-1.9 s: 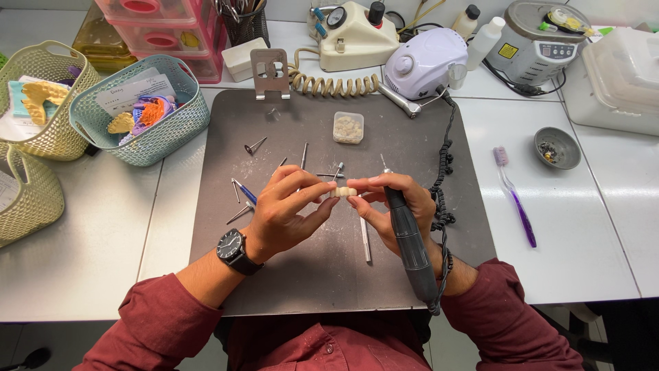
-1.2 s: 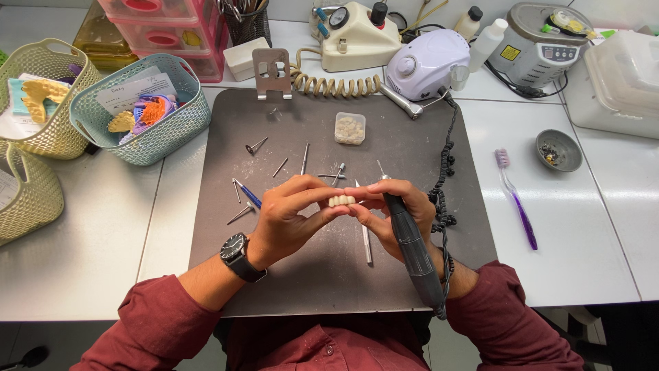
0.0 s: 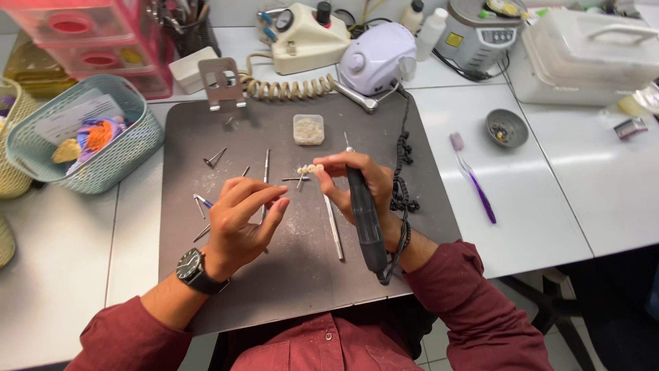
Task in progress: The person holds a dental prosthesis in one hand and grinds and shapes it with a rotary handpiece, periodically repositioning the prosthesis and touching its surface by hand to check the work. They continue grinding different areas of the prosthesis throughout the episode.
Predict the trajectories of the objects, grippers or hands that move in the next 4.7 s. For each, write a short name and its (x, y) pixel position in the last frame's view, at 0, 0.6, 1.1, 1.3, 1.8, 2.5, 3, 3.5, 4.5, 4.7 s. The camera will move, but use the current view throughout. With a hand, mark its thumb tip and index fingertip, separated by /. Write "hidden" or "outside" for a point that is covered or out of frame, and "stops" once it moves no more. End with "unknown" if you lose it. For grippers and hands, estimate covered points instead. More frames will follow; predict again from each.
ivory dental bridge prosthesis: (310, 169) (345, 140) (342, 136) (344, 133) (340, 134) (305, 166) (304, 171) (332, 147) (345, 139) (340, 142)
black corded rotary handpiece: (366, 216) (382, 192) (378, 188) (379, 187) (376, 186) (372, 202) (370, 205) (387, 193) (394, 184) (393, 185)
left hand: (285, 201)/(284, 190) (298, 226)/(298, 217) (297, 217)/(295, 209) (295, 222)/(293, 214) (293, 221)/(288, 213) (292, 194)/(288, 172) (266, 173)/(263, 161) (278, 187)/(275, 176) (287, 196)/(284, 187) (290, 197)/(287, 186)
right hand: (317, 172)/(331, 156) (353, 142)/(369, 130) (350, 138)/(366, 126) (351, 137)/(367, 125) (347, 137)/(363, 125) (318, 172)/(330, 149) (317, 175)/(328, 153) (344, 152)/(359, 134) (353, 141)/(369, 125) (350, 144)/(366, 127)

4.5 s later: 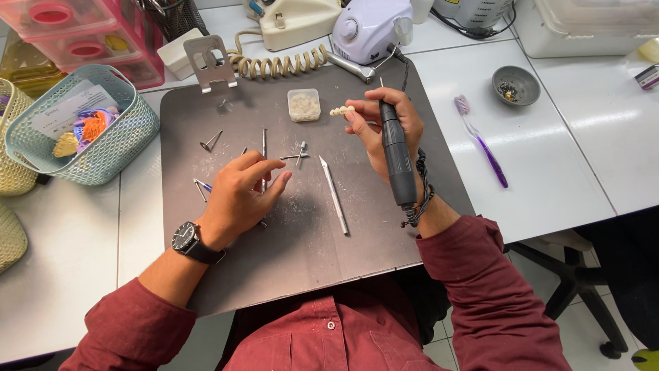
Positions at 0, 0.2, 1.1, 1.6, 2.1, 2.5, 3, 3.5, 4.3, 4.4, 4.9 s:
ivory dental bridge prosthesis: (342, 110) (338, 115) (296, 150) (291, 159) (297, 163) (292, 162) (292, 162) (291, 162) (290, 159) (291, 160) (300, 143)
black corded rotary handpiece: (397, 154) (397, 155) (376, 174) (379, 175) (380, 186) (362, 200) (357, 202) (358, 198) (360, 195) (360, 196) (373, 187)
left hand: (287, 176)/(283, 167) (290, 177)/(286, 166) (295, 159)/(297, 146) (289, 167)/(292, 152) (293, 170)/(298, 158) (292, 168)/(296, 155) (292, 169)/(294, 156) (292, 168)/(295, 154) (289, 167)/(292, 153) (290, 166)/(292, 152) (299, 152)/(303, 139)
right hand: (351, 112)/(366, 93) (348, 116)/(363, 96) (313, 153)/(319, 127) (317, 151)/(312, 124) (309, 168)/(312, 151) (300, 174)/(305, 159) (297, 178)/(302, 162) (299, 178)/(301, 161) (299, 173)/(302, 160) (300, 174)/(303, 159) (311, 160)/(316, 146)

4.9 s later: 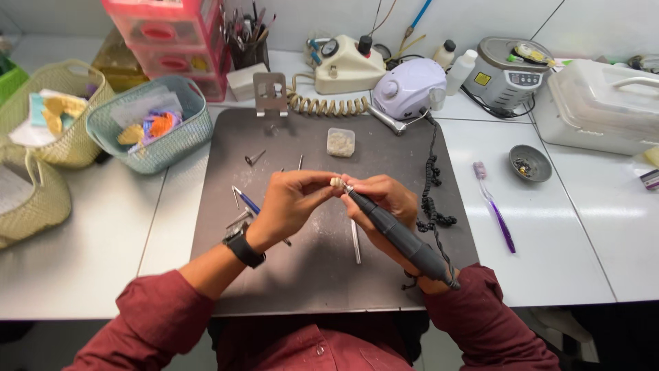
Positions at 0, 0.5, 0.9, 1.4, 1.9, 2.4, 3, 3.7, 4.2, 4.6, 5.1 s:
ivory dental bridge prosthesis: (337, 182) (330, 191) (329, 192) (329, 193) (331, 188) (331, 193) stops
black corded rotary handpiece: (398, 235) (390, 240) (382, 245) (380, 247) (414, 219) (393, 241) (377, 257) stops
left hand: (335, 190)/(340, 179) (327, 197)/(331, 185) (328, 199)/(332, 187) (328, 199)/(332, 188) (327, 191)/(333, 188) (329, 201)/(333, 189) stops
right hand: (346, 200)/(355, 189) (339, 205)/(346, 193) (334, 211)/(340, 196) (331, 212)/(339, 194) (356, 194)/(363, 184) (341, 206)/(351, 195) (330, 213)/(341, 202) stops

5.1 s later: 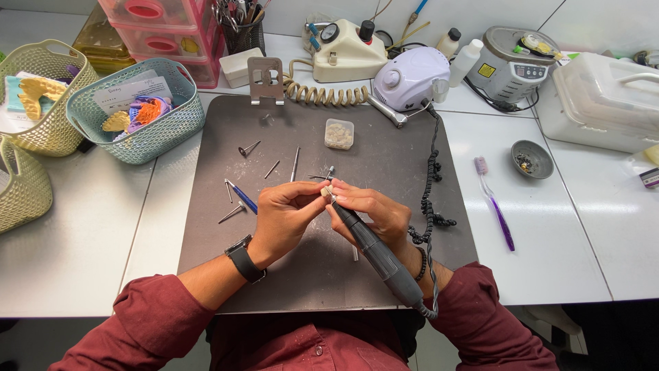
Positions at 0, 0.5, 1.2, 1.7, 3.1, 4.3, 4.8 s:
black corded rotary handpiece: (378, 253) (408, 226) (380, 255) (377, 254) (398, 232) (391, 240) (409, 222)
right hand: (329, 213)/(340, 196) (353, 191)/(362, 180) (331, 207)/(345, 198) (330, 208)/(341, 197) (340, 200)/(348, 189) (335, 206)/(342, 192) (345, 201)/(349, 190)

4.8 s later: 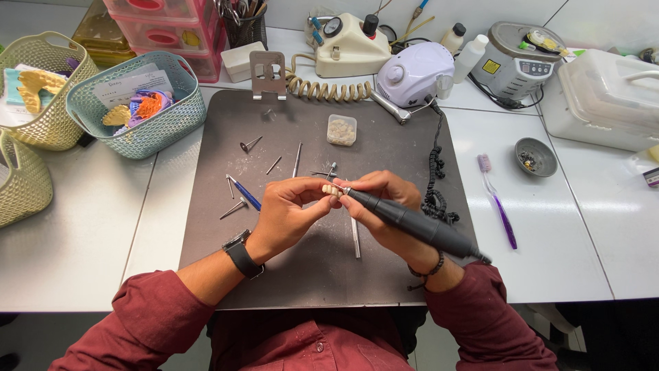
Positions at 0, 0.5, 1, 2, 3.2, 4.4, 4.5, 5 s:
black corded rotary handpiece: (411, 222) (410, 213) (410, 212) (406, 218) (391, 247) (415, 236) (418, 231) (407, 229)
left hand: (333, 199)/(337, 186) (332, 200)/(337, 190) (333, 200)/(338, 189) (331, 199)/(334, 188) (331, 196)/(335, 186) (332, 198)/(337, 182) (332, 198)/(338, 184) (325, 186)/(330, 180)
right hand: (347, 200)/(351, 189) (345, 200)/(348, 188) (347, 197)/(348, 185) (344, 201)/(346, 187) (335, 208)/(348, 194) (360, 194)/(372, 183) (364, 190)/(376, 181) (349, 194)/(362, 181)

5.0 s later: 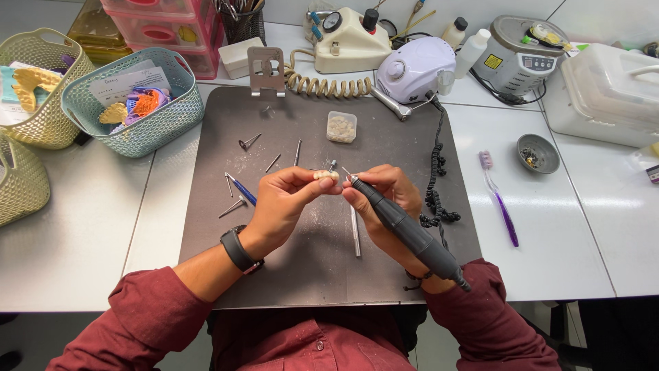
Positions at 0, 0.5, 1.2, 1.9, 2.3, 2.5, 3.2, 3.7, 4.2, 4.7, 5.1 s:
ivory dental bridge prosthesis: (325, 175) (331, 183) (328, 191) (328, 191) (330, 183) (329, 181) (336, 177) (337, 179) (337, 179) (333, 186) (330, 187)
black corded rotary handpiece: (406, 228) (403, 239) (380, 256) (378, 255) (417, 231) (425, 218) (400, 226) (400, 225) (398, 226) (394, 236) (416, 236)
left hand: (324, 184)/(328, 178) (328, 192)/(332, 181) (329, 196)/(332, 185) (328, 196)/(331, 184) (327, 191)/(332, 185) (325, 188)/(331, 184) (328, 190)/(337, 180) stops
right hand: (347, 192)/(361, 179) (346, 200)/(357, 189) (331, 208)/(343, 197) (329, 211)/(339, 195) (364, 192)/(377, 179) (375, 179)/(381, 166) (349, 183)/(363, 165) (349, 184)/(364, 165) (347, 184)/(364, 165) (346, 190)/(359, 167) (355, 196)/(358, 180)

